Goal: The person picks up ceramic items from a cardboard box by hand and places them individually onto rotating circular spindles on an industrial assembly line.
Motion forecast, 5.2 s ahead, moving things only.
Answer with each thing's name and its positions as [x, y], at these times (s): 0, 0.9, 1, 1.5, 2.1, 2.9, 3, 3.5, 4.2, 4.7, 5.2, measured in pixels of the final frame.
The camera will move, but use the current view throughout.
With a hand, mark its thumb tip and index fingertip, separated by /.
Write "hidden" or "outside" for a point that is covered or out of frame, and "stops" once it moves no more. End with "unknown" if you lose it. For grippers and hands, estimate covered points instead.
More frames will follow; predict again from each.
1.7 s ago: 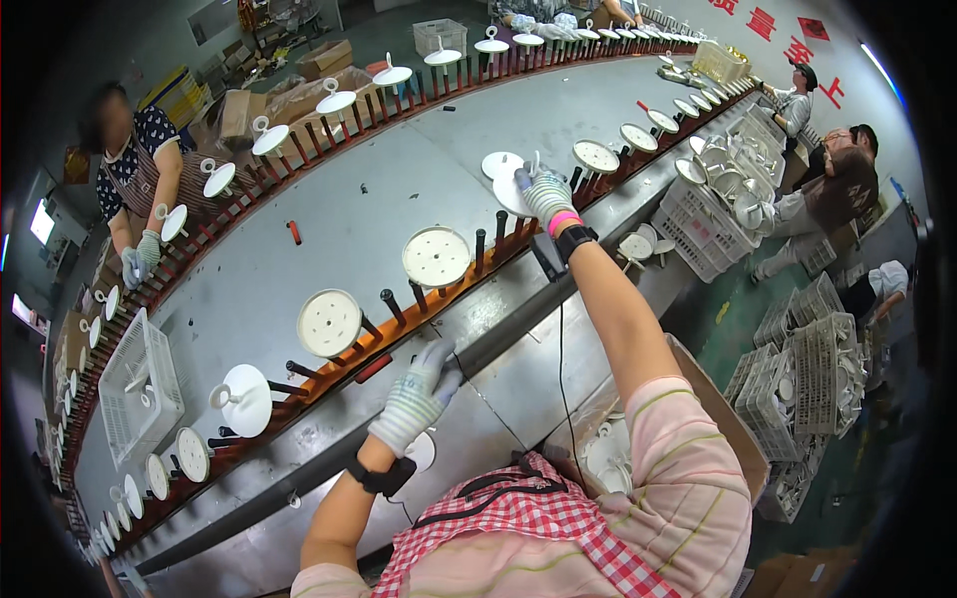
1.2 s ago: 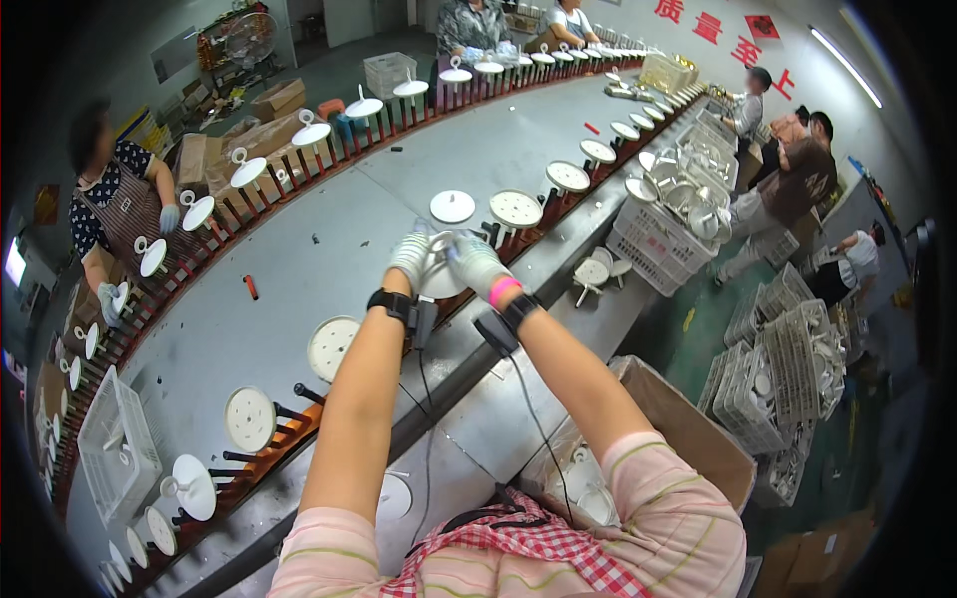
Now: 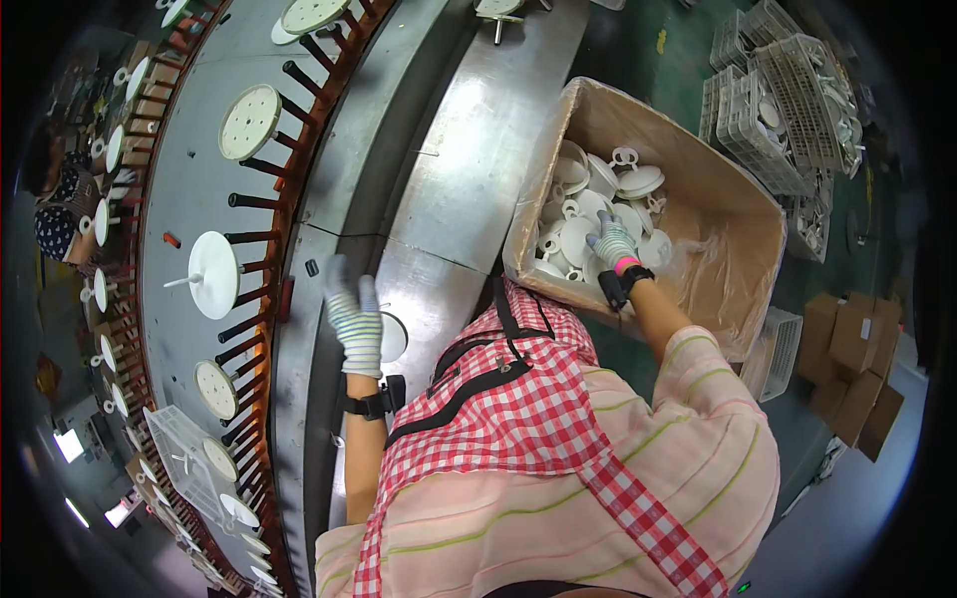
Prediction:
white disc with ring handle: hidden [387, 266] [370, 274] [211, 95] [239, 137] [224, 222] [222, 231] [226, 502] stops
white disc with ring handle: hidden hidden hidden hidden hidden hidden hidden hidden [448, 231] [334, 32] [268, 126]
left hand: [364, 274]/[336, 253] [389, 275]/[411, 246] [377, 277]/[392, 236] [340, 278]/[342, 245] [244, 85]/[266, 94] [207, 222]/[201, 220] [210, 238]/[198, 235] [394, 278]/[385, 257] [427, 241]/[426, 206] [366, 265]/[334, 233] [250, 111]/[255, 111]
right hand: [594, 235]/[600, 226] [436, 259]/[420, 215] [412, 253]/[382, 218] outside [283, 98]/[278, 83] [413, 189]/[400, 164] [548, 137]/[542, 126] [557, 256]/[558, 235] [488, 230]/[469, 198] [337, 10]/outside [277, 102]/[267, 77]

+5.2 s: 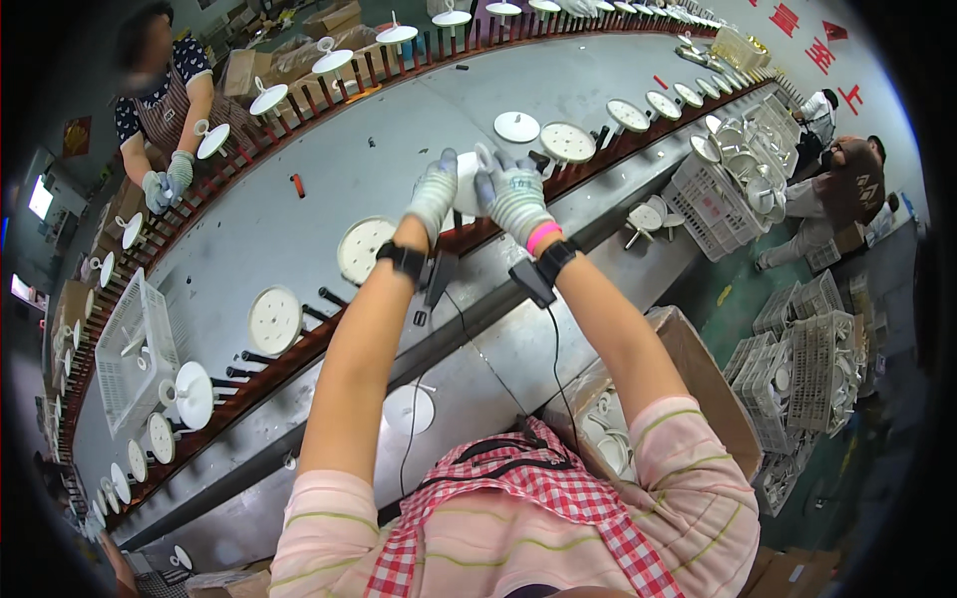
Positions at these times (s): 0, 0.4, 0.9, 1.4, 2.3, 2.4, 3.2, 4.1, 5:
white disc with ring handle: [471, 182] [423, 220] [377, 226] [199, 412] stops
white disc with ring handle: hidden hidden hidden hidden [644, 272] [629, 249] [469, 194] [357, 232] [207, 379]
left hand: [454, 160]/[449, 162] [423, 186]/[410, 188] [352, 218]/[340, 206] [415, 337]/[401, 308] [412, 371]/[409, 359] [418, 364]/[416, 351] [470, 160]/[456, 153] [327, 217]/[326, 208] [362, 405]/[351, 382]
right hand: [480, 172]/[483, 150] [427, 169]/[438, 178] [583, 289]/[568, 308] [560, 398]/[565, 394] [661, 259]/[663, 255] [649, 237]/[651, 232] [477, 168]/[470, 151] [629, 324]/[625, 345] [585, 402]/[587, 401]

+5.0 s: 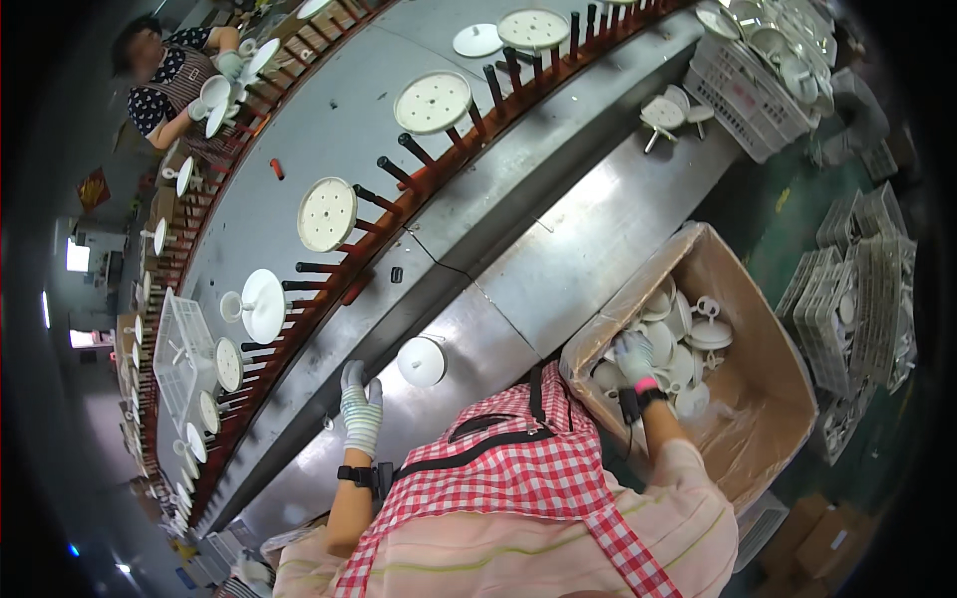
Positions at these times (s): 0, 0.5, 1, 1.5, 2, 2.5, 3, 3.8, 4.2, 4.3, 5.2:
white disc with ring handle: hidden [429, 123] [347, 155] [350, 179] [326, 218] [209, 404] stops
white disc with ring handle: hidden hidden hidden hidden hidden hidden [680, 295] [411, 161] [394, 107] [404, 104] [362, 200]
left hand: [372, 378]/[357, 358] [441, 320]/[446, 307] [409, 137]/[406, 129] [392, 150]/[387, 138] [317, 196]/[312, 192] [398, 317]/[373, 287] [430, 355]/[430, 341] [434, 260]/[441, 222] [403, 170]/[403, 162] [397, 108]/[397, 113] [338, 166]/[328, 167]
right hand: [618, 338]/[620, 335] [540, 100]/[532, 74] [432, 135]/[423, 108] [380, 138]/[396, 126] [372, 225]/[381, 213] [654, 290]/[658, 286] [674, 298]/[679, 295] [474, 118]/[479, 87] [441, 76]/[460, 67] [443, 87]/[456, 83] [356, 163]/[364, 148]

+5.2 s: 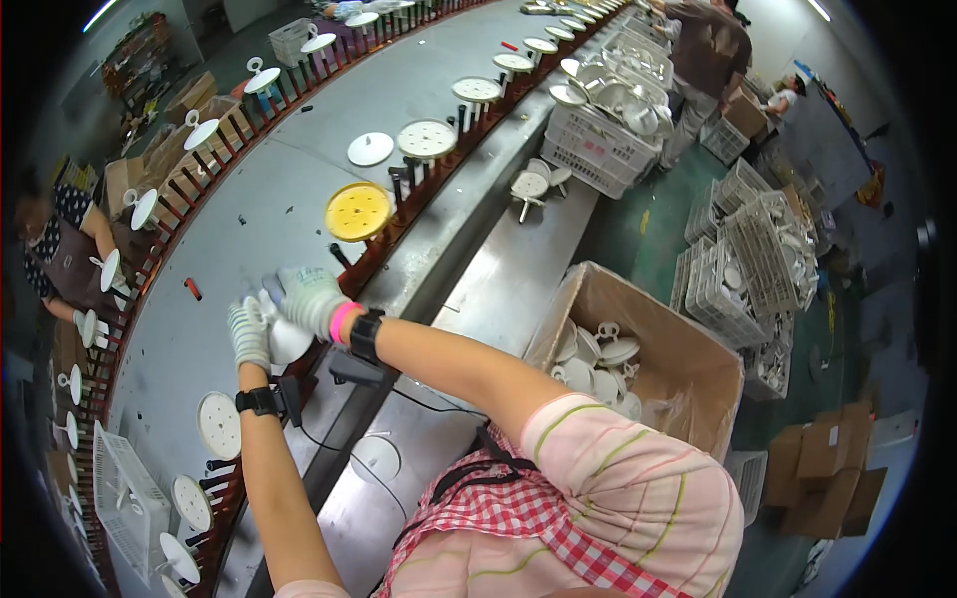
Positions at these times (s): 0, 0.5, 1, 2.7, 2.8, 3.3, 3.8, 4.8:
white disc with ring handle: [284, 329] [195, 570] stops
white disc with ring handle: hidden hidden hidden [264, 351] [274, 349] [254, 352] [206, 557] [206, 557]
left hand: [256, 297]/[245, 298] [347, 371]/[317, 350] [390, 457]/[368, 435] [296, 259]/[288, 253] [296, 282]/[286, 270] [228, 337]/[223, 329] [365, 447]/[344, 427] [389, 343]/[384, 302]
right hand: [275, 297]/[279, 280] [612, 318]/[616, 314] [607, 332]/[610, 327] [296, 241]/[306, 237] [288, 264]/[300, 259] [349, 368]/[345, 352] [607, 363]/[609, 352] [407, 296]/[399, 273]

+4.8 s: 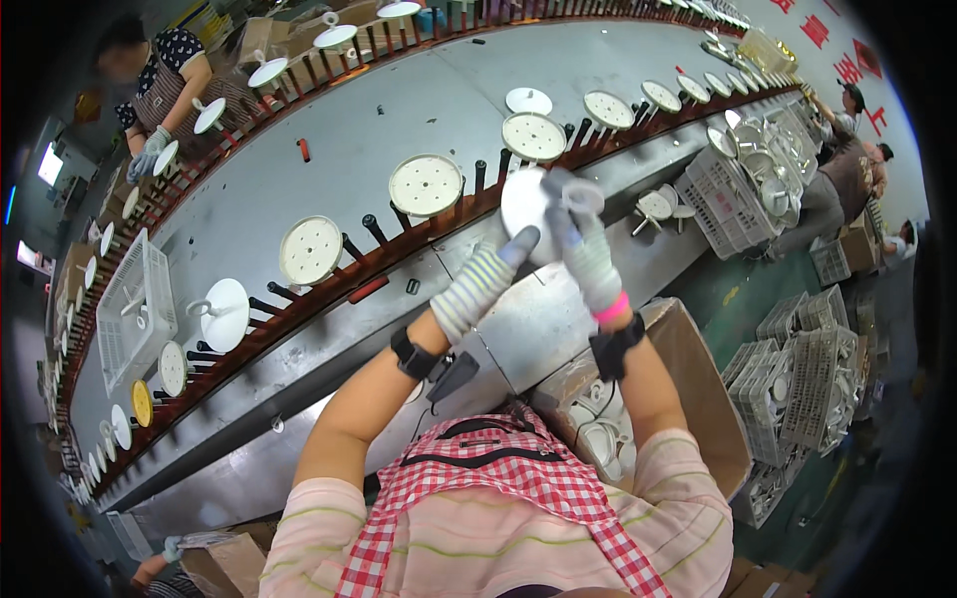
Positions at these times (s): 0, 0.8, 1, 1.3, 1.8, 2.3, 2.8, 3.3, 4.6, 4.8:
white disc with ring handle: [535, 214] [457, 183] [400, 188] [272, 254] stops
white disc with ring handle: hidden hidden hidden hidden [623, 373] [561, 309] [545, 127] [433, 151] [371, 191] [371, 191]
white disc with ring handle: hidden hidden hidden hidden hidden hidden hidden hidden [683, 379] [675, 347]
left hand: [536, 225]/[533, 201] [453, 130]/[435, 141] [411, 151]/[411, 157] [368, 282]/[358, 257] [484, 370]/[485, 344] [537, 271]/[557, 249] [502, 174]/[502, 148] [444, 125]/[448, 100] [429, 404]/[427, 399] [435, 403]/[426, 398]
right hand: [556, 205]/[559, 184] [462, 134]/[468, 135] [430, 149]/[439, 145] [589, 303]/[581, 299] [637, 373]/[640, 368] [576, 283]/[569, 257] [541, 108]/[558, 94] [483, 105]/[484, 109] [688, 381]/[690, 375] [670, 365]/[678, 348]

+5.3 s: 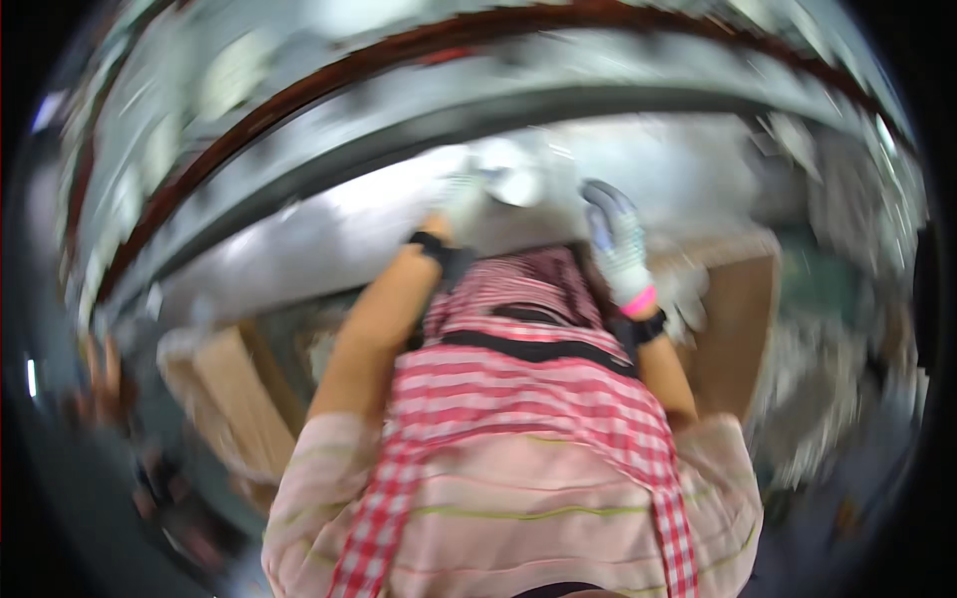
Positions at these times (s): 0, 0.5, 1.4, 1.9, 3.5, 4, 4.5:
white disc with ring handle: hidden hidden hidden [454, 236] [333, 49] [262, 75] [262, 75]
white disc with ring handle: hidden hidden [661, 303] [472, 171] [440, 198] [476, 185] [678, 2]
left hand: [483, 165]/[493, 161] [470, 165]/[461, 152] [445, 214]/[447, 206] [437, 202]/[461, 192] [298, 33]/[295, 26] [327, 185]/[300, 166] [471, 31]/outside
right hand: [595, 205]/[589, 186] [612, 280]/[628, 268] [662, 313]/[669, 309] [484, 245]/[480, 200] [317, 8]/outside [460, 160]/[469, 164] outside

